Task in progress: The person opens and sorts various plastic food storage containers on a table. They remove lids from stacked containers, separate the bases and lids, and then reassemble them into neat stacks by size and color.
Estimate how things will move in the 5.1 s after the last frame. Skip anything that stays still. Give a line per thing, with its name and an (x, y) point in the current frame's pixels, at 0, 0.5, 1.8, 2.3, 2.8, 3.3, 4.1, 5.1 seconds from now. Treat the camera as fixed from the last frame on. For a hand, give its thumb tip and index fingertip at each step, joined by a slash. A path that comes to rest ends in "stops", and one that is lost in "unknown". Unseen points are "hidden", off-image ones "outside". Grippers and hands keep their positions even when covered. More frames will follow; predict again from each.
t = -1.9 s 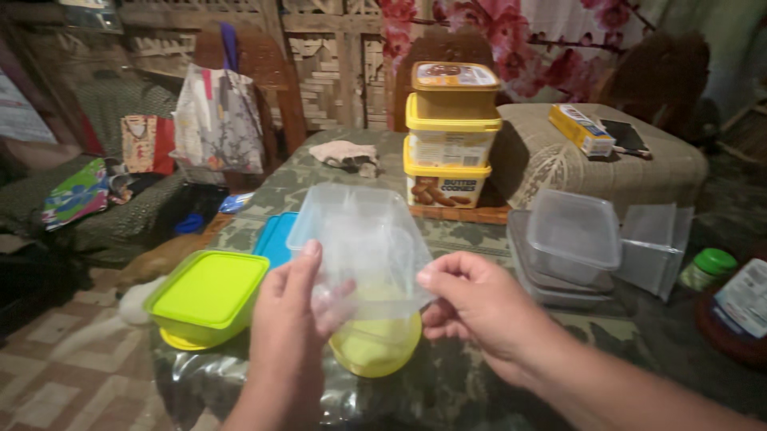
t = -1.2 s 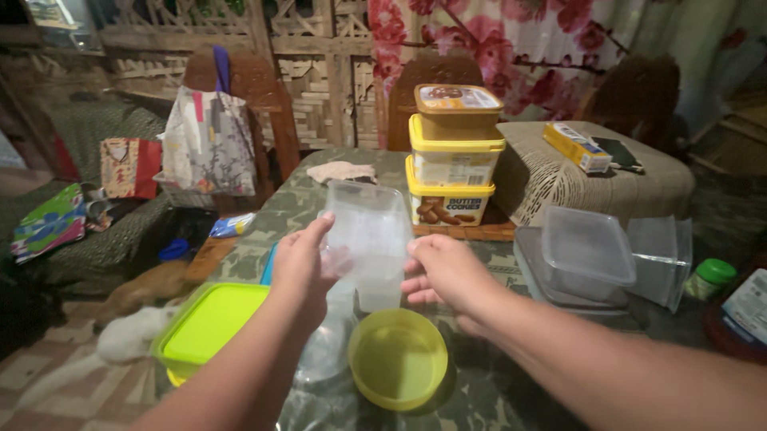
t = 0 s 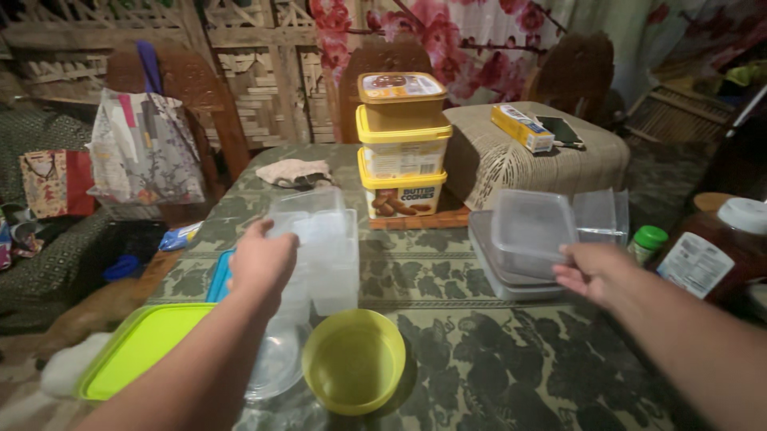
clear takeaway container: (533, 236) (484, 223) (464, 295) (473, 212) (306, 182) (312, 211) (241, 203) (226, 259)
clear rectangular lid: (536, 224) (495, 210) (428, 264) (373, 188) (142, 199) (212, 251) (148, 289) hidden
frosted white rectangular container: (518, 289) (518, 289) (518, 289) (518, 289) hidden hidden hidden (484, 272)
left hand: (294, 241)/(267, 222) (330, 206)/(321, 175) (442, 280)/(440, 290) (343, 188)/(345, 187) (104, 203)/(110, 203) (181, 255)/(186, 256) (169, 184)/(196, 195) (183, 260)/(183, 250)
right hand: (564, 248)/(561, 251) (536, 238)/(532, 240) (468, 300)/(480, 288) (503, 218)/(504, 219) (355, 184)/(355, 193) (352, 209)/(355, 216) (274, 208)/(284, 216) (479, 294)/(497, 267)

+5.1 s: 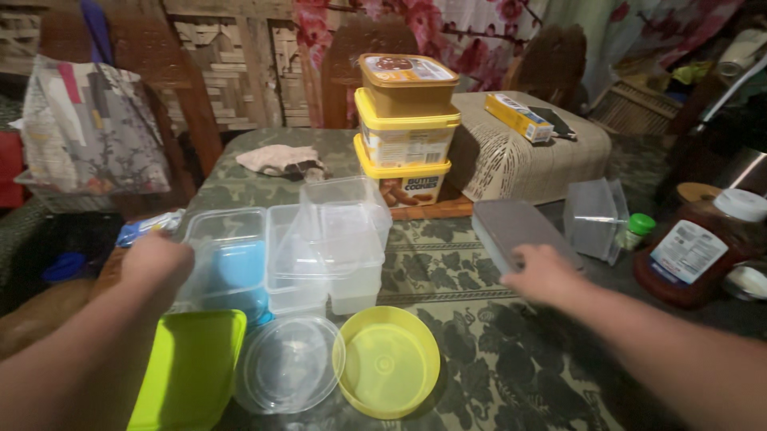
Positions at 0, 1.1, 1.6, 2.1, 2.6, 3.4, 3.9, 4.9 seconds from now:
gray rectangular lid: (521, 233) (495, 268) (490, 264) (491, 264) (495, 246) (473, 211) (199, 179) (228, 245)
frosted white rectangular container: (503, 259) (521, 320) (510, 302) (514, 299) (523, 285) (512, 274) (487, 264) (440, 234)
left hand: (179, 257)/(176, 246) (513, 349)/(500, 304) (562, 343)/(517, 289) (557, 330)/(517, 279) (540, 272)/(510, 277) (442, 180)/(438, 207) (120, 191)/(145, 165) (184, 266)/(184, 270)
right hand: (505, 281)/(518, 253) (541, 300)/(537, 307) (536, 301)/(533, 316) (546, 299)/(537, 315) (536, 294)/(526, 310) (536, 312)/(523, 320) (519, 298)/(505, 301) (476, 265)/(469, 278)

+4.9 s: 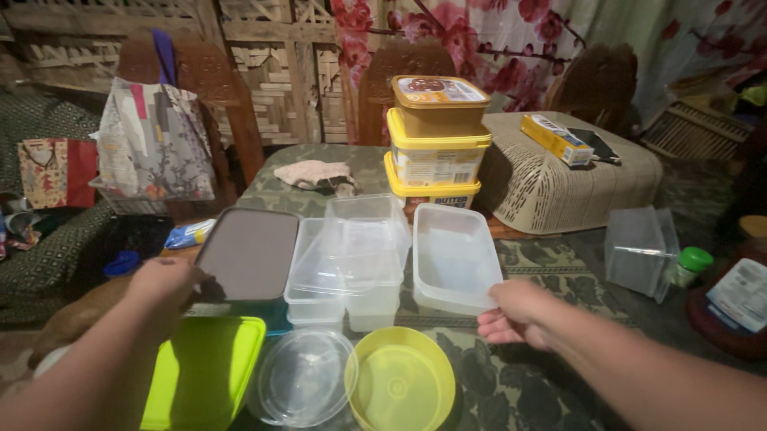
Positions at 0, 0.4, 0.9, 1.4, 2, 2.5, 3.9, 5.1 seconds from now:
frosted white rectangular container: (454, 257) (444, 272) (480, 235) (307, 173) (242, 236) (249, 249) (264, 246) (253, 241)
left hand: (206, 273)/(206, 276) (207, 280)/(212, 282) (202, 279)/(206, 278) (185, 243)/(204, 255) (187, 220)/(227, 236) (213, 248)/(234, 259) (233, 229)/(211, 213) (419, 149)/(402, 149)
right hand: (493, 292)/(485, 305) (481, 297)/(480, 307) (517, 273)/(511, 283) (363, 199)/(361, 209) (283, 253)/(288, 257) (268, 278)/(292, 242) (464, 168)/(465, 161) (481, 174)/(486, 177)

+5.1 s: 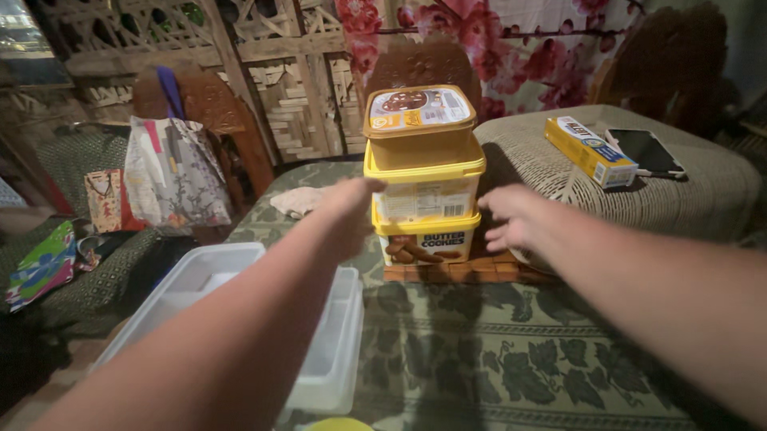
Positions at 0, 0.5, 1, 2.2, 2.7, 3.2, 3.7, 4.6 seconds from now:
brown ice cream tub: (422, 146) (425, 149) (459, 175) (578, 280) (573, 275) (588, 283) (562, 207) outside
brown ice cream tub lid: (418, 110) (422, 113) (459, 129) (569, 203) (536, 189) (530, 194) (515, 35) outside
yellow tub with white label: (425, 198) (427, 201) (459, 228) (544, 324) stops
yellow square printed lid: (424, 168) (426, 172) (461, 198) (658, 356) stops
lidded butter cookies tub: (427, 242) (436, 242) (463, 272) outside stops
left hand: (385, 187)/(374, 184) (435, 230)/(435, 230) (470, 289)/(456, 267) (609, 409)/(610, 326) (675, 257)/(609, 231) (700, 234)/(606, 219) outside/(493, 18) outside
right hand: (479, 203)/(491, 203) (480, 210)/(481, 217) (523, 246)/(518, 248) (691, 236)/(666, 223) (667, 193)/(653, 207) (673, 200)/(648, 229) (623, 200)/(607, 201) outside

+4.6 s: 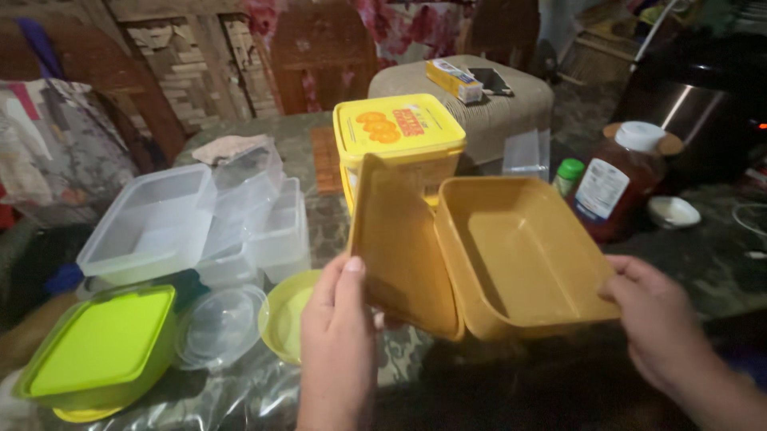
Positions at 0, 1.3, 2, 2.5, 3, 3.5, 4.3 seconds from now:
brown ice cream tub: (525, 255) (547, 259) stops
brown ice cream tub lid: (401, 251) (418, 301) stops
yellow tub with white label: (407, 174) (431, 178) (416, 173) (431, 171) (413, 140) (524, 193) (493, 237)
yellow square printed lid: (397, 126) (419, 132) (411, 129) (400, 127) (332, 19) (336, 216) (384, 304)
left hand: (349, 266)/(379, 254) (459, 189)/(437, 141) (452, 169)/(448, 167) (463, 107)/(440, 120) (331, 13)/(334, 32) (227, 230)/(267, 218) (346, 336)/(349, 322)
right hand: (604, 282)/(590, 266) (470, 170)/(466, 154) (475, 157)/(474, 152) (473, 141)/(468, 152) (467, 134)/(456, 141) (607, 179)/(595, 196) (584, 227)/(569, 243)

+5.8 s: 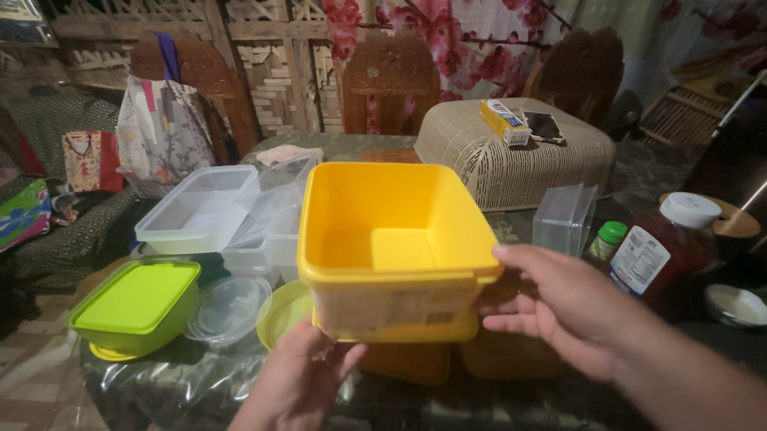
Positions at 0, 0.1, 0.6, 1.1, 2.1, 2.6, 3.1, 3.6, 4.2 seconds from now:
yellow tub with white label: (395, 251) (397, 240) (398, 126) (387, 114) (365, 153) (358, 155) stops
yellow square printed lid: (389, 332) (396, 321) (408, 199) (386, 160) (352, 185) stops
left hand: (333, 316)/(348, 299) (334, 301)/(349, 289) (349, 192)/(361, 182) (362, 163)/(367, 154) (349, 187)/(336, 196) (363, 172)/(323, 174) (450, 240)/(451, 225) (374, 215)/(358, 202) (373, 234)/(381, 234)
right hand: (502, 243)/(482, 262) (509, 225)/(485, 253) (526, 218)/(511, 234) (466, 206)/(461, 218) (443, 210)/(442, 223) (476, 225)/(472, 220) (484, 238)/(477, 234) (481, 226)/(475, 221) (480, 223)/(484, 216)

